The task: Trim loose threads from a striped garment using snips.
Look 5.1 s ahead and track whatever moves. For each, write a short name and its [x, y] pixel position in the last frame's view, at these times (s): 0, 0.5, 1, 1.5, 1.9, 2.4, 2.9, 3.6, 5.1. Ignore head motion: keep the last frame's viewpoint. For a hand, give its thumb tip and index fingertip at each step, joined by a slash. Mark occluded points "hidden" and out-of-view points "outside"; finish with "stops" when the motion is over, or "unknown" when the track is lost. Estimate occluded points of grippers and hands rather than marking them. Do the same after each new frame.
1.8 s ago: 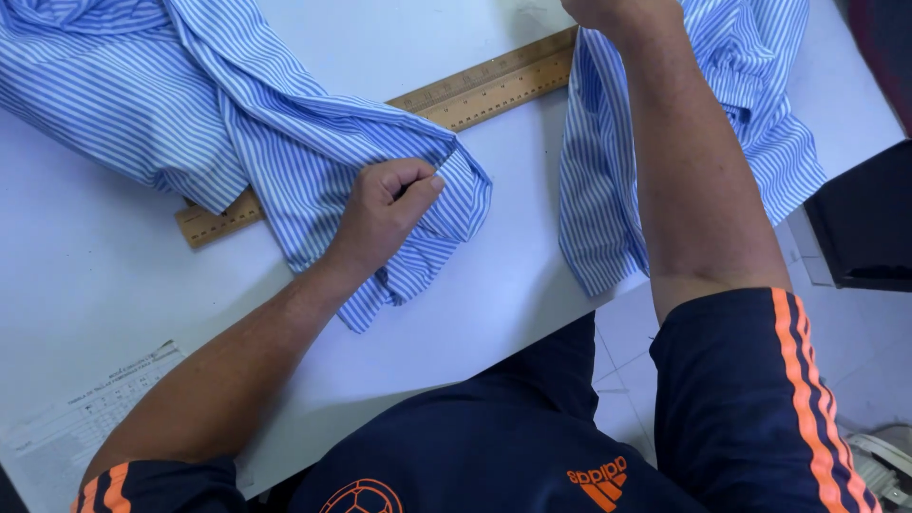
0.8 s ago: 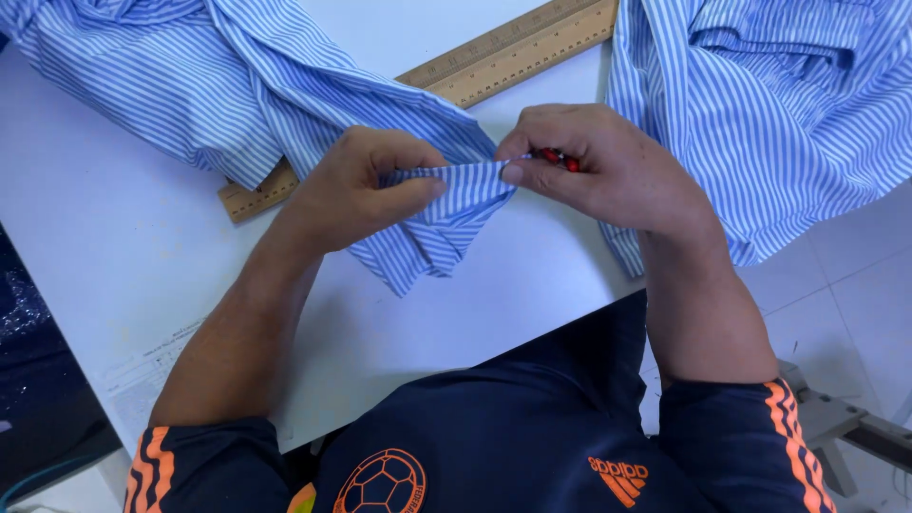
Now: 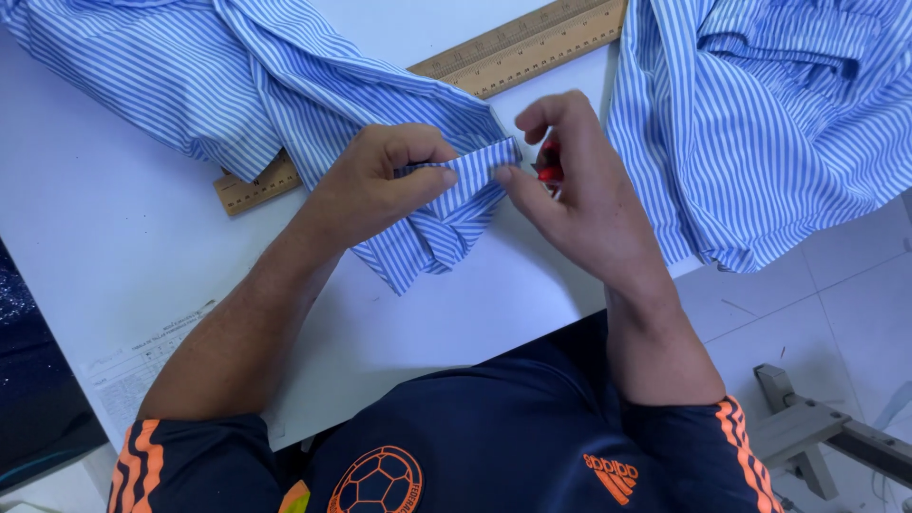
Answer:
red thread snips: [549, 165] [517, 203] [509, 206] [509, 207] [509, 209] [510, 206] [501, 197] [495, 209] [520, 216]
left hand: [456, 178]/[463, 190] [463, 173]/[459, 193] [462, 171]/[477, 188] [464, 173]/[477, 193] [467, 173]/[480, 190] [469, 173]/[482, 186] [468, 170]/[480, 186] [470, 175]/[477, 193] [471, 176]/[481, 199]
right hand: [504, 170]/[522, 132] [504, 212]/[507, 187] [492, 213]/[493, 187] [493, 211]/[492, 182] [493, 211]/[492, 182] [492, 206]/[493, 179] [486, 206]/[493, 172] [501, 195]/[472, 197] [500, 210]/[491, 197]

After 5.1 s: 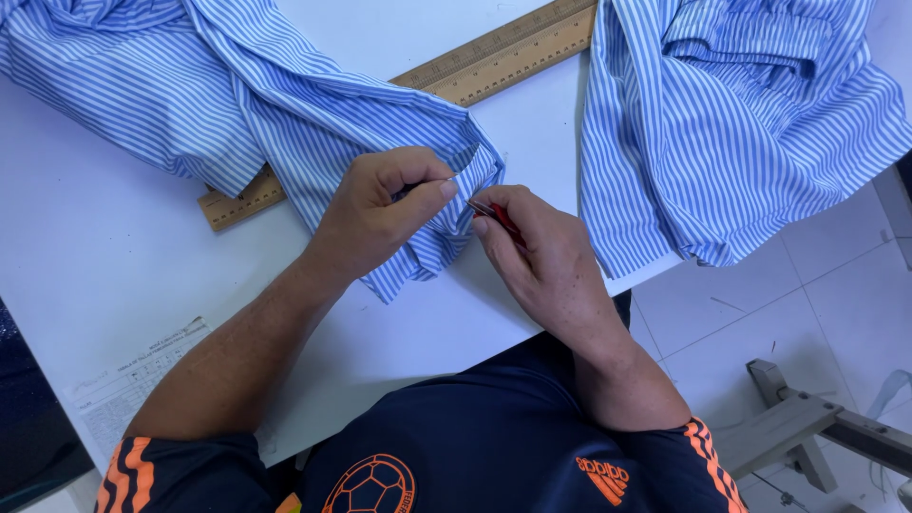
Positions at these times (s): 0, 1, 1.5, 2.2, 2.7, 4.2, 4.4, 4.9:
red thread snips: [500, 219] [509, 221] [503, 218] [492, 221] [600, 64] [482, 198] stops
left hand: [450, 182]/[461, 204] [456, 181]/[464, 204] [451, 179]/[462, 201] [447, 177]/[457, 198] [447, 179]/[437, 195] [430, 168]/[451, 173] stops
right hand: [480, 215]/[472, 202] [478, 201]/[471, 194] [485, 194]/[473, 200] [477, 192]/[465, 201] [576, 60]/[565, 61] [461, 204]/[453, 177] stops

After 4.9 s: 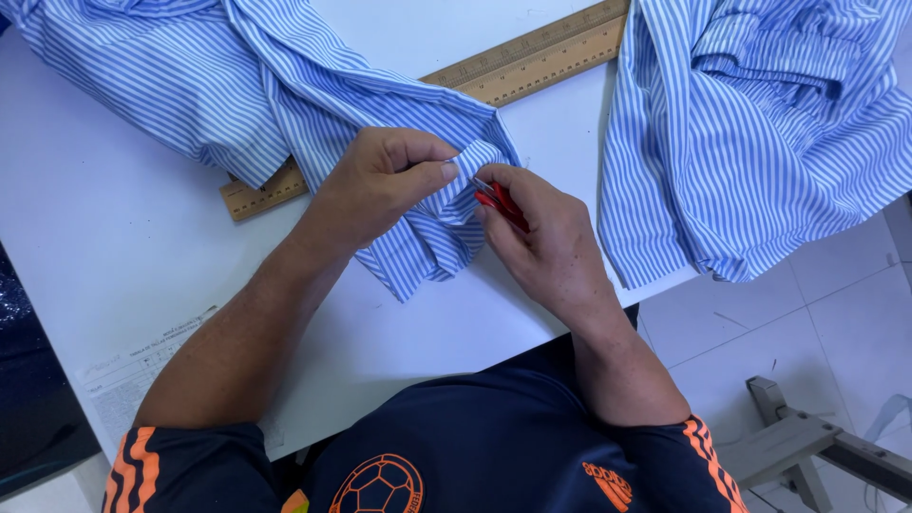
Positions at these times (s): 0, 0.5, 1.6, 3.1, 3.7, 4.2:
left hand: [456, 168]/[481, 171] [457, 169]/[479, 174] [458, 182]/[473, 183] [461, 184]/[494, 174] [464, 185]/[494, 177] [463, 191]/[476, 195]

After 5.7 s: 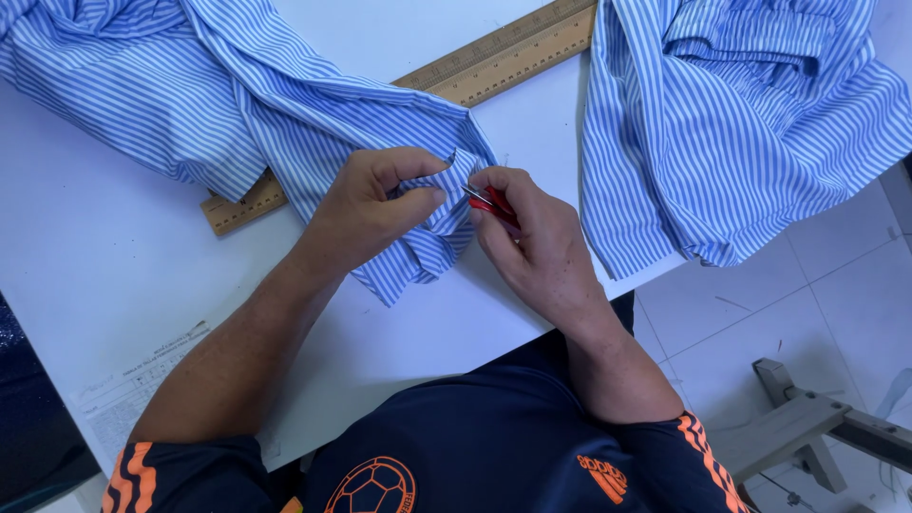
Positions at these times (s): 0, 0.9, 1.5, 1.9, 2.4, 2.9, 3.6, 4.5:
left hand: [446, 192]/[472, 175] [439, 198]/[446, 210] [445, 194]/[466, 190] [450, 196]/[474, 184] [447, 199]/[461, 207] [444, 193]/[460, 199] [451, 188]/[472, 187] [448, 191]/[473, 190]

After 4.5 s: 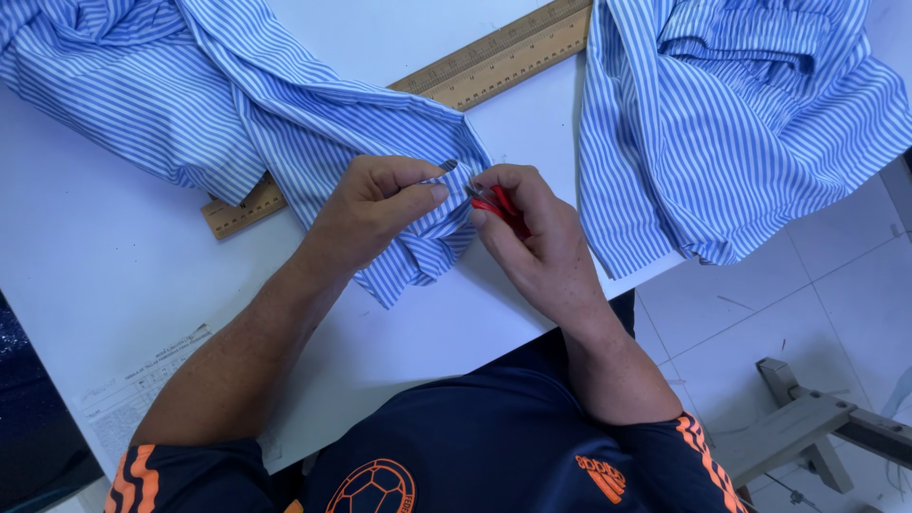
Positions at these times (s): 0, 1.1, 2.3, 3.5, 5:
red thread snips: [496, 207] [494, 226] [500, 181] [499, 209] [519, 226]
left hand: [448, 192]/[473, 192] [450, 193]/[458, 214] [449, 187]/[466, 190] [448, 190]/[466, 198] [460, 188]/[468, 201]
right hand: [481, 211]/[478, 183] [479, 218]/[476, 185] [469, 191]/[480, 153] [480, 211]/[480, 184] [505, 215]/[508, 186]

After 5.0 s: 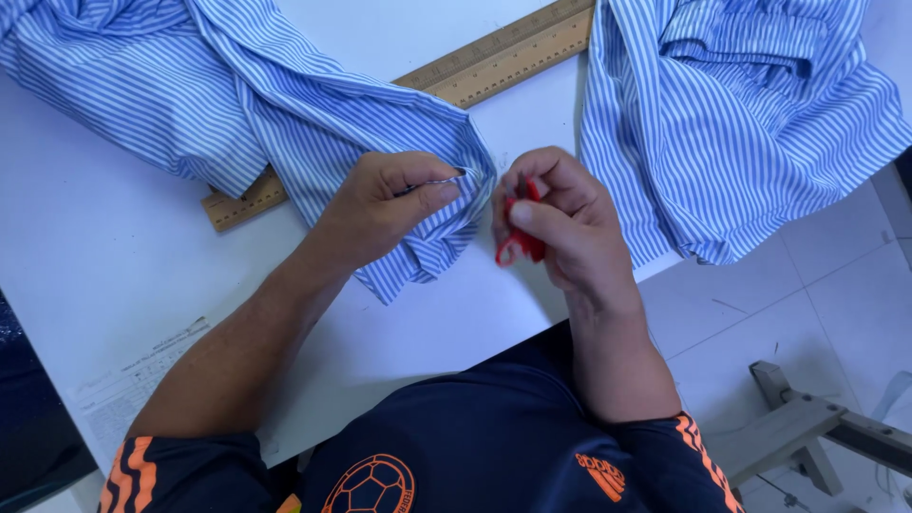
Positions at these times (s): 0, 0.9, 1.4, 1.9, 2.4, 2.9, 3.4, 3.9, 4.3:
red thread snips: [522, 222] [503, 208] [501, 207] [495, 225] [501, 222] [519, 213] [513, 192] [505, 209] [502, 210]
right hand: [509, 211]/[511, 183] [481, 213]/[483, 182] [481, 210]/[482, 180] [477, 223]/[481, 181] [486, 215]/[490, 179] [505, 209]/[510, 173] [482, 198]/[492, 165] [486, 212]/[487, 181] [483, 213]/[481, 184]

